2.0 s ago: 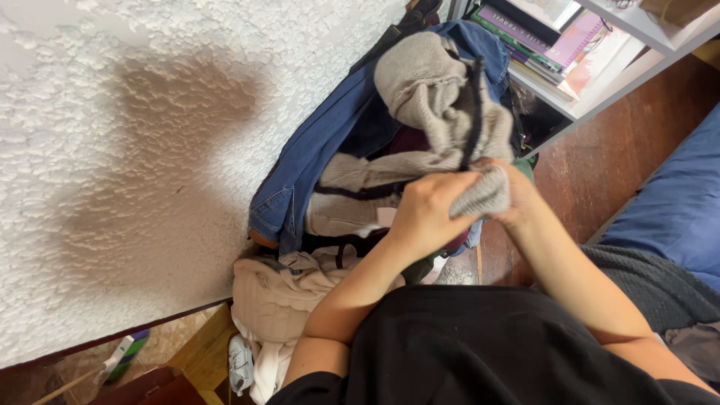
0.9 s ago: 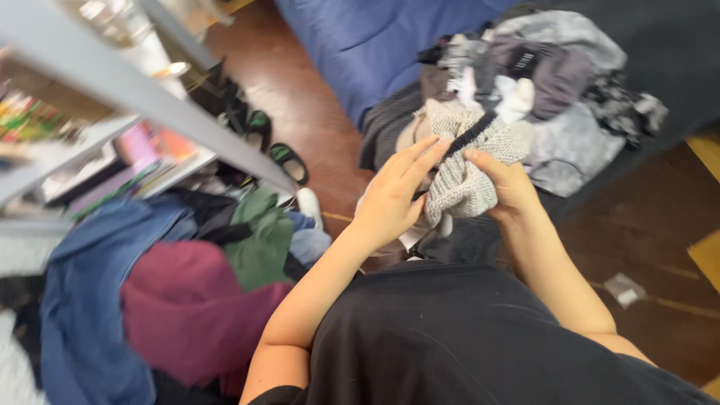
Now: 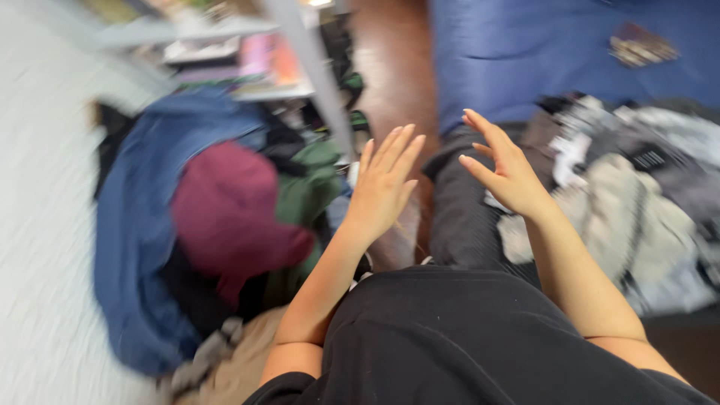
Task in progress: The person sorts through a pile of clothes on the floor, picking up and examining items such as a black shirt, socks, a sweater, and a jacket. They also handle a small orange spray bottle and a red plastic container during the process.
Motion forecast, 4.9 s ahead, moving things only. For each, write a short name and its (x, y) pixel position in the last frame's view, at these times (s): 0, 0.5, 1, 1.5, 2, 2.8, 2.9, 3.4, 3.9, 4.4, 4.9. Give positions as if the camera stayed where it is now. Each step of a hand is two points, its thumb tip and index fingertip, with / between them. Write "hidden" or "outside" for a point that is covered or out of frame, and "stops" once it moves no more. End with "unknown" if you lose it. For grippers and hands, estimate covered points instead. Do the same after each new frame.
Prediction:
blue jeans: (135, 214) (135, 214) (135, 214) (154, 224) (221, 198) (272, 157) (298, 160) (406, 176) (503, 243) (701, 223) (664, 190)
maroon sweatshirt: (231, 214) (231, 214) (231, 214) (231, 214) (231, 214) (210, 187) (200, 186) (289, 157) (530, 147) (719, 133) (575, 132)
left hand: (415, 185)/(423, 138) (195, 264)/(141, 251) (128, 295)/(95, 289) (138, 268)/(110, 250) (116, 264)/(112, 262) (210, 201)/(198, 202) (208, 192)/(198, 185) (303, 153)/(292, 133) (559, 174)/(567, 139) (715, 136)/outside (435, 144)/(436, 108)
right hand: (464, 161)/(470, 113) (225, 226)/(185, 194) (166, 266)/(111, 252) (153, 201)/(150, 216) (227, 178)/(232, 171) (313, 135)/(309, 104) (343, 138)/(340, 117) (440, 178)/(442, 157) (551, 215)/(567, 178) outside (484, 111)/(494, 58)

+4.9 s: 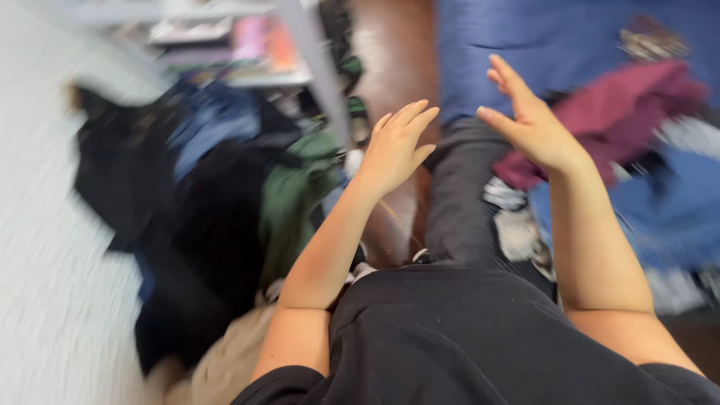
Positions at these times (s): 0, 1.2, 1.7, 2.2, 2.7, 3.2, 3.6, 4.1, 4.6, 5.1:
black jeans: (124, 169) (124, 169) (108, 247) (109, 240) (119, 228) (341, 141) (534, 141) (655, 185) (552, 157) (552, 157)
left hand: (431, 149)/(433, 111) (205, 273)/(154, 280) (184, 285)/(167, 278) (153, 310)/(145, 305) (104, 304)/(70, 299) (277, 261)/(242, 232) (427, 210)/(403, 128) (576, 205)/(617, 156) (491, 174)/(514, 133) (286, 231)/(245, 196)
right hand: (483, 117)/(496, 60) (225, 248)/(202, 230) (199, 241)/(206, 220) (154, 288)/(150, 275) (90, 264)/(71, 232) (320, 190)/(324, 137) (557, 185)/(602, 152) outside (543, 154)/(576, 106) (328, 197)/(297, 161)

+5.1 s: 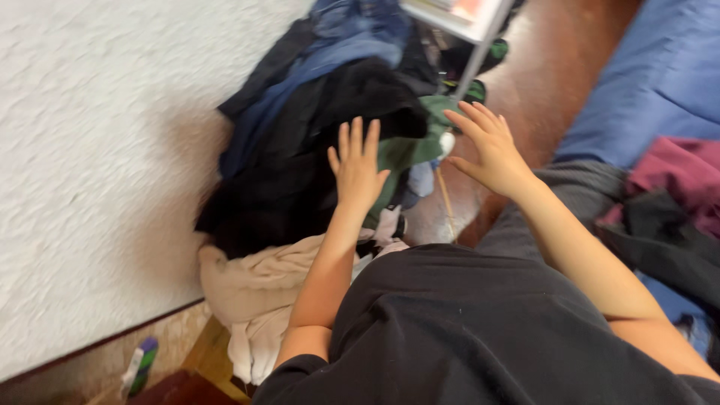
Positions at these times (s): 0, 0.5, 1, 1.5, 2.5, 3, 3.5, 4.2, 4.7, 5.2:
black fuzzy cardigan with belt: (304, 169) (299, 180) (326, 160) (472, 134) outside outside stops
green sweatshirt: (411, 152) (411, 152) (411, 152) (411, 152) (411, 152) (411, 152) (411, 152) (411, 152) (461, 223) (517, 254)
white sock with black stripe: (388, 225) (388, 225) (388, 225) (388, 225) (388, 225) (388, 225) (388, 225) (388, 225) (447, 241) (548, 289)
left hand: (386, 174)/(374, 121) (328, 179)/(316, 157) (363, 156)/(350, 142) (432, 186)/(434, 138) (629, 325)/(698, 302) (671, 290)/outside (538, 209)/(564, 188) (437, 242)/(438, 223) (440, 251)/(440, 238) (530, 291)/(555, 279)
right hand: (453, 164)/(449, 114) (366, 144)/(336, 94) (368, 129)/(358, 102) (540, 111)/(538, 101) outside outside (597, 247)/(626, 223) (455, 252)/(460, 240) (460, 262)/(465, 256) (523, 269)/(515, 260)

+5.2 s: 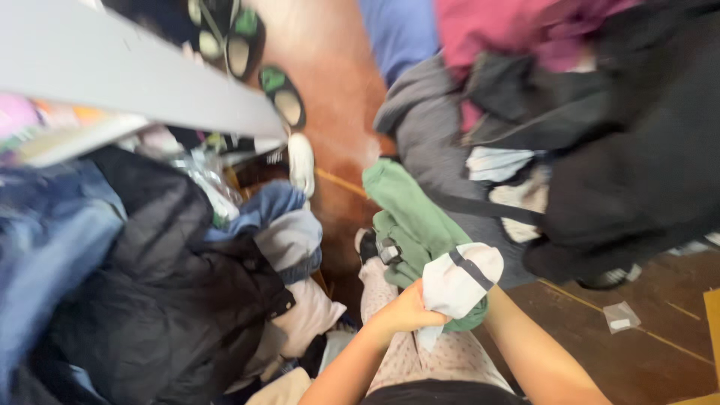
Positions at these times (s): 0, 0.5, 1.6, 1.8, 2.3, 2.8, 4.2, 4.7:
green sweatshirt: (419, 231) (524, 351) outside outside outside outside outside outside
white sock with black stripe: (459, 281) (505, 292) outside outside outside hidden hidden hidden
left hand: (442, 315)/(455, 268) (517, 368)/(542, 325) outside outside outside outside outside outside
right hand: (434, 246)/(424, 234) (575, 404)/(556, 338) outside outside outside unknown

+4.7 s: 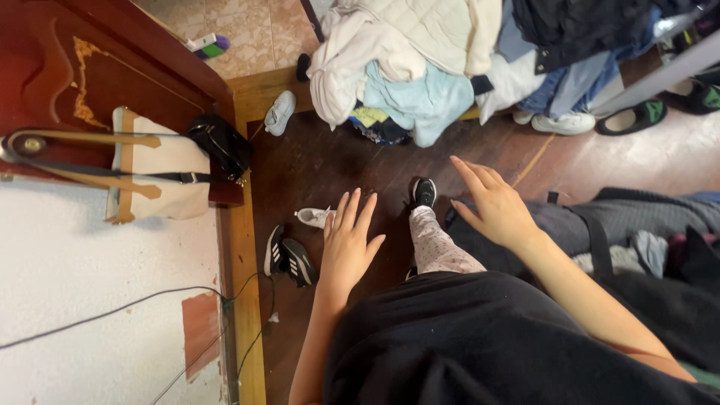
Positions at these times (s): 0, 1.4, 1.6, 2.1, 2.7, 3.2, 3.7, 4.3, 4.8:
light blue fleece garment: (419, 101) (419, 101) (419, 101) (405, 94) (420, 80) (542, 149) (529, 211) outside (632, 373)
pale pinkish-white garment: (349, 65) (349, 65) (359, 56) (364, 65) (366, 45) (366, 54) stops
left hand: (381, 237)/(371, 195) (404, 41)/(407, 37) (398, 36)/(401, 30) (374, 13)/(374, 2) outside (429, 26)/outside (531, 132)/(543, 138) outside outside
right hand: (456, 205)/(455, 156) (406, 93)/(425, 77) (398, 91)/(425, 69) (410, 76)/(412, 55) (477, 53)/(470, 50) (600, 125)/(593, 109) (623, 245)/(621, 208) outside outside

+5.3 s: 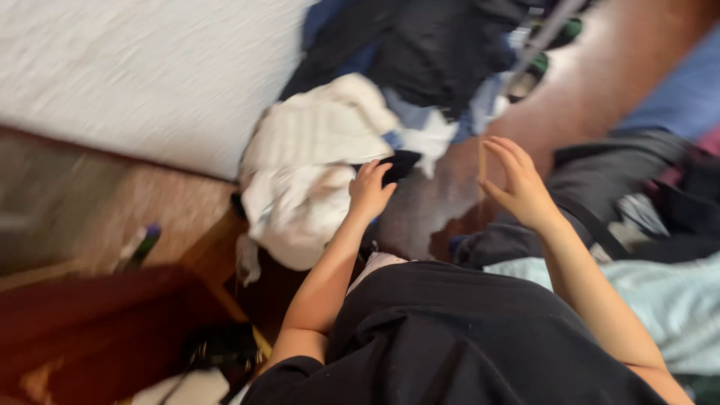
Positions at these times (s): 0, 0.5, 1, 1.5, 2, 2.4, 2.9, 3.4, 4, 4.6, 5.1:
cream quilted jacket: (321, 129) (321, 129) (323, 133) (320, 132) (314, 136) (259, 137) (238, 167) (288, 183) stops
yellow and purple plastic packet: hidden hidden hidden hidden hidden (316, 127) (316, 127) (331, 132) (310, 110) (190, 230) (250, 338)
left hand: (394, 186)/(389, 165) (295, 230)/(284, 213) (289, 252)/(278, 237) (305, 240)/(294, 224) (305, 208)/(268, 179) (263, 174)/(247, 165) (228, 190)/(219, 185) (308, 239)/(301, 226) (291, 253)/(282, 230) (260, 241)/(226, 252) (289, 314)/(284, 317)
right hand: (482, 184)/(487, 143) (363, 180)/(356, 154) (369, 158)/(375, 121) (362, 158)/(374, 125) (328, 155)/(336, 151) (279, 189)/(264, 172) (330, 177)/(314, 146) (361, 151)/(347, 151) (336, 136)/(329, 124) (247, 218)/(227, 211) (270, 309)/(251, 310)

